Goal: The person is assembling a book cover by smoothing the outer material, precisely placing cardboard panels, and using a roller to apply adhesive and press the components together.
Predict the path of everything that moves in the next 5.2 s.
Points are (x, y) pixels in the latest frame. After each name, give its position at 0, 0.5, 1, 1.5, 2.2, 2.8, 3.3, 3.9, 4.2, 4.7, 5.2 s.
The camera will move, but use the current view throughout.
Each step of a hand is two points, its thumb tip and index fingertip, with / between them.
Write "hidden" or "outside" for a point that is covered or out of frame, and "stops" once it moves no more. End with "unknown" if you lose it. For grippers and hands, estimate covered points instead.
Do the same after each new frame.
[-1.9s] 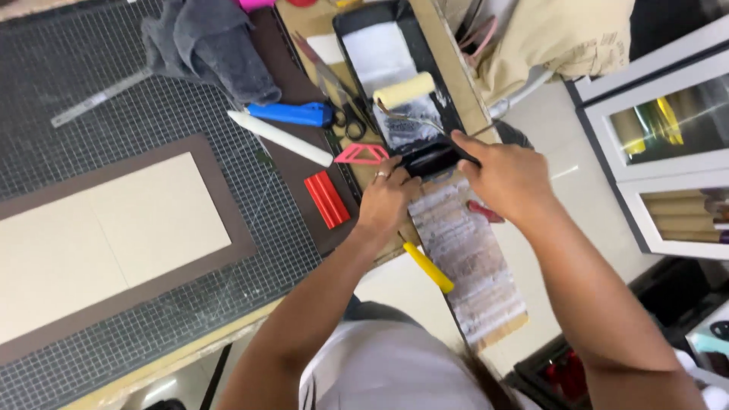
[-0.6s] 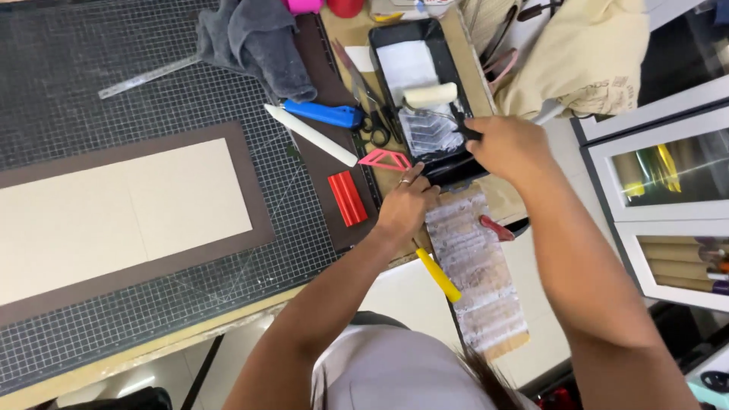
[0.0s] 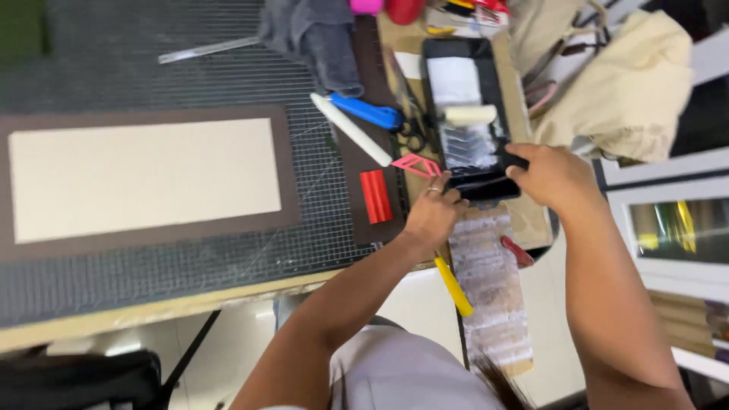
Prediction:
paint roller with cream sleeve and black handle: (476, 132) (348, 141) (286, 158) (182, 158) (27, 168) (21, 169) (16, 170) (199, 155) (259, 151) (289, 154) (289, 131)
left hand: (454, 205)/(465, 200) (196, 196)/(181, 179) (102, 217)/(27, 208) (101, 223)/(28, 208) (102, 224)/(34, 210) (103, 223)/(36, 210) (102, 222)/(34, 209) (99, 222)/(31, 208) (99, 218)/(33, 208) stops
right hand: (515, 169)/(510, 149) (428, 166)/(405, 139) (359, 143)/(333, 133) (243, 142)/(229, 136) (97, 147)/(85, 141) (84, 144)/(73, 138) (89, 148)/(80, 142) (261, 133)/(242, 128) (323, 135)/(298, 129) (355, 142)/(331, 135) (366, 143)/(347, 121)

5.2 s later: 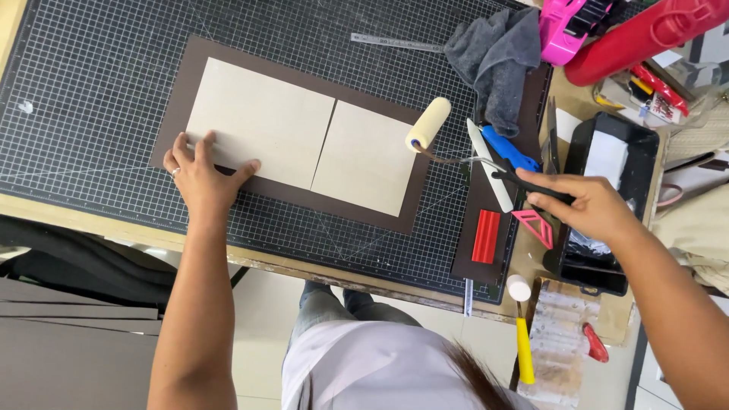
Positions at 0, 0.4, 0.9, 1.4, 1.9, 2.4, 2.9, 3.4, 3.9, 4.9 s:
paint roller with cream sleeve and black handle: (458, 161) (433, 210) (396, 129) (401, 149) (426, 205) (309, 165) (230, 140) (217, 137) (260, 150) (430, 207)
left hand: (255, 165)/(210, 138) (253, 167)/(212, 139) (251, 171)/(209, 137) (253, 170)/(208, 138) (242, 163)/(203, 142) (217, 159)/(189, 140) (178, 157)/(123, 132) (181, 157)/(121, 129) (179, 156)/(124, 128) (180, 156)/(150, 126)
right hand: (533, 203)/(521, 175) (514, 234)/(495, 210) (405, 196)/(416, 191) (446, 206)/(452, 182) (502, 221)/(475, 201) (382, 175)/(354, 156) (303, 149)/(276, 133) (289, 145)/(263, 128) (331, 158)/(305, 140) (514, 223)/(480, 201)

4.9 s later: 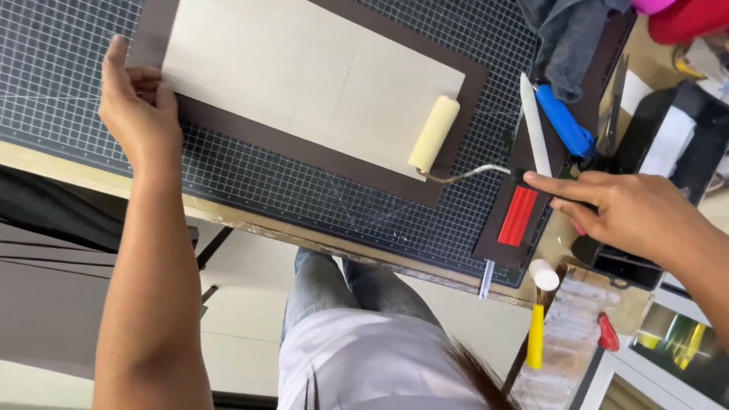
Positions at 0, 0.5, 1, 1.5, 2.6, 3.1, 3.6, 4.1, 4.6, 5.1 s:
paint roller with cream sleeve and black handle: (465, 175) (467, 175) (469, 169) (484, 145) (394, 148) (378, 187) (378, 192) (375, 200) (436, 203) (450, 192)
square cream cardboard panel: (395, 113) (395, 113) (395, 113) (395, 113) (395, 113) (395, 113) (392, 97) (391, 97) (389, 96) (385, 100)
left hand: (156, 82)/(111, 35) (338, 161)/(347, 152) (389, 177)/(390, 166) (383, 189)/(389, 168) (357, 209)/(374, 176) (336, 192)/(355, 166) (332, 189)/(349, 159) (331, 187)/(349, 157) (325, 190)/(343, 160) (316, 180)/(323, 155)
right hand: (566, 206)/(528, 175) (565, 207)/(528, 175) (561, 200)/(526, 173) (529, 235)/(526, 190) (387, 227)/(401, 195) (371, 274)/(385, 240) (373, 279)/(386, 247) (375, 284)/(387, 251) (446, 312)/(471, 267) (546, 237)/(528, 206)

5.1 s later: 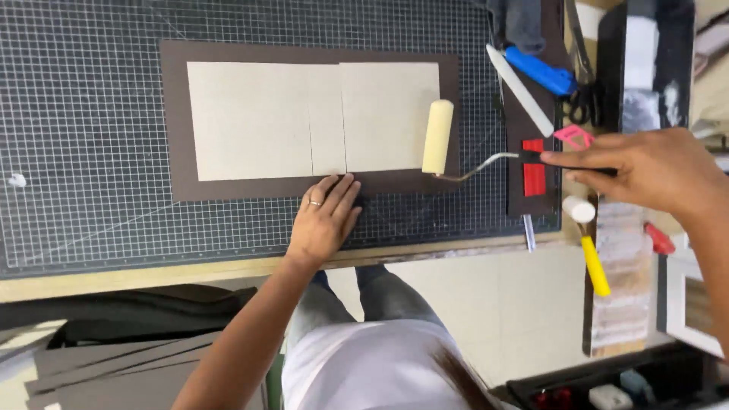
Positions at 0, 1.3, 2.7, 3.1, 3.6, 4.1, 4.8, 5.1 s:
paint roller with cream sleeve and black handle: (476, 169) (404, 155) (254, 162) (244, 163) (253, 163) (249, 157) (264, 157) (252, 163)
left hand: (360, 202)/(359, 180) (259, 184)/(246, 169) (170, 193)/(124, 170) (170, 194)/(120, 165) (177, 195)/(119, 169) stops
right hand: (576, 175)/(549, 155) (492, 139)/(460, 130) (324, 153)/(295, 142) (315, 153)/(287, 142) (323, 156)/(295, 144) (319, 158)/(293, 140) (337, 152)/(307, 141) (325, 155)/(293, 145)

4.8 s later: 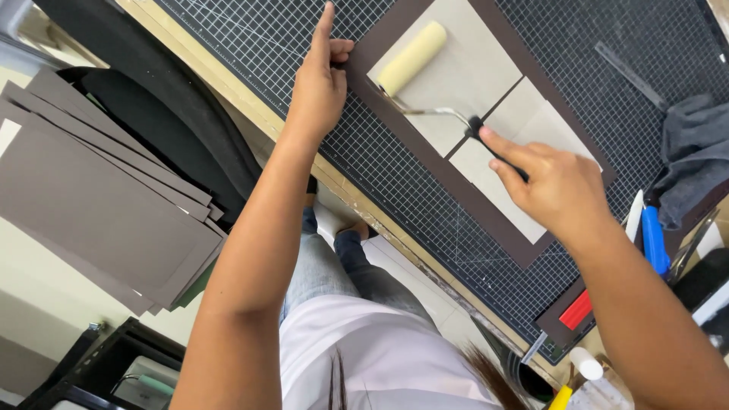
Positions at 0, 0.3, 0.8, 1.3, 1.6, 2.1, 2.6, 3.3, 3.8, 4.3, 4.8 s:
paint roller with cream sleeve and black handle: (428, 110) (417, 105) (448, 143) (502, 193) (524, 223) (559, 267) (680, 341) (669, 357) (669, 357) (669, 357) hidden
square cream cardboard panel: (447, 75) (445, 78) (441, 81) (441, 81) (441, 81) (441, 81) (441, 81) (442, 79) (465, 88) (467, 88) (458, 93)
square cream cardboard panel: (538, 171) (538, 171) (538, 171) (538, 171) (538, 171) (538, 171) (538, 171) (539, 175) (557, 179) stops
narrow cream cardboard spine strip: (498, 128) (498, 128) (498, 128) (498, 128) (498, 128) (498, 128) (498, 128) (500, 131) (520, 135) (527, 130) (527, 130)
left hand: (335, 69)/(324, 11) (334, 70)/(326, 12) (333, 71)/(332, 15) (332, 72)/(336, 19) (332, 70)/(337, 17) (325, 74)/(334, 15) (326, 70)/(339, 18) (352, 68)/(371, 44) (399, 68)/(406, 54) (400, 76)/(407, 38) (397, 65)/(398, 32)
right hand: (497, 162)/(486, 132) (489, 155)/(475, 125) (527, 195)/(511, 162) (591, 247)/(569, 209) (619, 281)/(596, 243) (659, 328)/(631, 292) outside (624, 355)/(636, 358) (451, 200)/(467, 190) (442, 190)/(459, 185) (445, 177)/(456, 176)

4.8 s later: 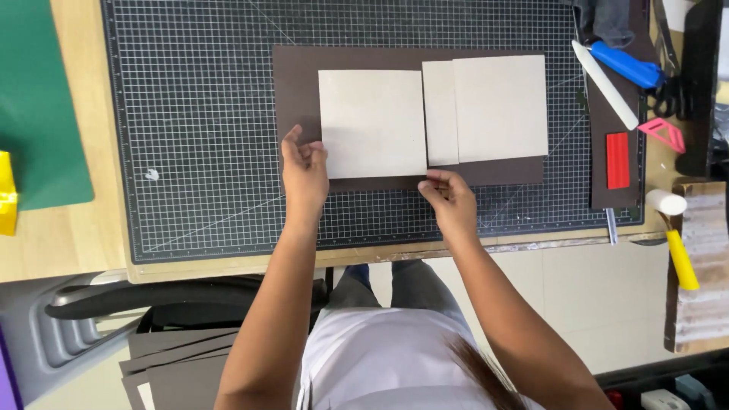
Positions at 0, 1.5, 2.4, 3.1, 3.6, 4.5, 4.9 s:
square cream cardboard panel: (374, 123) (377, 45) (353, 118) stops
left hand: (319, 150)/(300, 128) (308, 95)/(304, 60) (293, 152)/(296, 133) (292, 151)/(295, 132) (292, 153)/(294, 133) (290, 147)/(297, 133) (291, 160)/(296, 134)
right hand: (420, 183)/(428, 172) (403, 105)/(429, 68) (404, 153)/(404, 124) (400, 152)/(399, 125) (398, 151)/(395, 125) (403, 147)/(395, 123) (387, 157)/(387, 124)

